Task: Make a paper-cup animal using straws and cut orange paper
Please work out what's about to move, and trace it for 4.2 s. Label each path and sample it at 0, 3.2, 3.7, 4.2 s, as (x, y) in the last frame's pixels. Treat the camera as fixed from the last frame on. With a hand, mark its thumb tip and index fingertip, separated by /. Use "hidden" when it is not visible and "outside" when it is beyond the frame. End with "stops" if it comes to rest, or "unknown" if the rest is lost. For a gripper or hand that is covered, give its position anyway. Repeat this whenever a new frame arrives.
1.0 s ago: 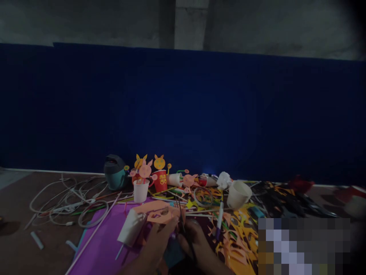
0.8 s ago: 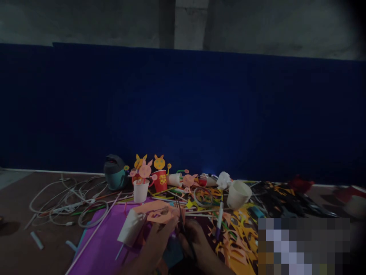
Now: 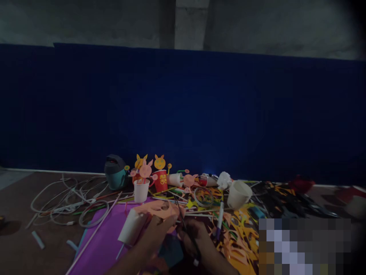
left hand: (175, 214)/(173, 219) (175, 213)/(175, 214) (175, 213)/(176, 218) (175, 211)/(176, 204)
right hand: (175, 233)/(180, 237) (174, 239)/(176, 224) (175, 236)/(177, 226) (175, 235)/(180, 233)

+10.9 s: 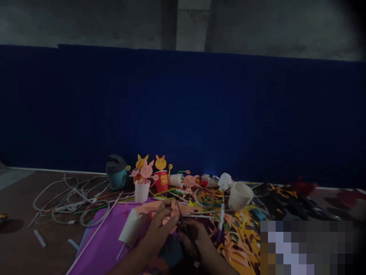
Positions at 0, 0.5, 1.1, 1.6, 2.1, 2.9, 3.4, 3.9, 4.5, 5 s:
black scissors: (184, 225) (184, 224) (184, 224) (184, 224) (184, 224) (185, 224) (188, 224) (203, 206) (213, 207) (215, 208)
small orange paper cutout: (173, 211) (173, 211) (173, 211) (173, 210) (172, 210) (171, 210) (170, 209) (175, 221) (181, 237) (181, 237)
left hand: (177, 216)/(179, 220) (176, 214)/(177, 220) (177, 214)/(178, 220) (174, 212)/(174, 219) (175, 211)/(176, 220) (173, 210)/(171, 219) (171, 207)/(170, 215) (180, 234)/(181, 236) (166, 218)/(169, 221) unknown
right hand: (175, 236)/(178, 232) (175, 235)/(180, 234) (176, 237)/(176, 234) (178, 233)/(180, 227) (177, 234)/(181, 228) (177, 236)/(180, 226) (179, 228)/(182, 227) (194, 207)/(202, 193) (205, 203)/(206, 199) (207, 205)/(206, 199)

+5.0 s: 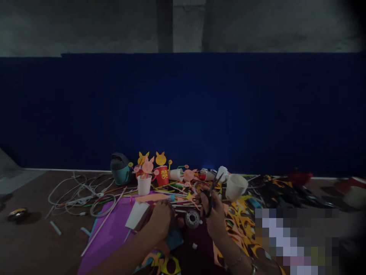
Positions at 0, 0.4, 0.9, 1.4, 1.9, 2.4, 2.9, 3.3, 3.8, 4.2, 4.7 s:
black scissors: (209, 196) (208, 197) (208, 198) (204, 196) (201, 197) (220, 191) (218, 191) (216, 191) (216, 191) (211, 193) (212, 192)
orange paper scrap with holes: hidden hidden (168, 210) (166, 199) (186, 202) (199, 187) (197, 187) (196, 188) (196, 188) (198, 199) hidden
large orange paper sheet: (152, 198) (152, 198) (152, 198) (152, 198) (152, 198) (152, 198) (152, 198) (158, 194) (165, 180) (177, 189) (189, 183)
right hand: (202, 194)/(202, 189) (200, 195)/(199, 190) (200, 194)/(199, 192) (194, 197)/(196, 192) (191, 200)/(194, 194) (212, 188)/(214, 185) (208, 189)/(211, 185) (207, 190)/(211, 188) (207, 190)/(209, 187) (201, 192)/(203, 186) (201, 192)/(204, 186)

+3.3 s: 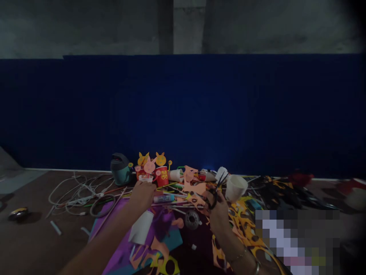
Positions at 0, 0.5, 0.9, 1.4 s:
orange paper scrap with holes: (196, 189) (195, 189) (197, 199) hidden
large orange paper sheet: (157, 194) (163, 180) (175, 189) (187, 184)
left hand: (153, 191)/(155, 194) (158, 187)/(163, 188) (163, 204)/(173, 204) (173, 192)/(172, 195)
right hand: (206, 190)/(210, 189) (206, 191)/(209, 188) (200, 192)/(202, 187) (200, 192)/(203, 186)

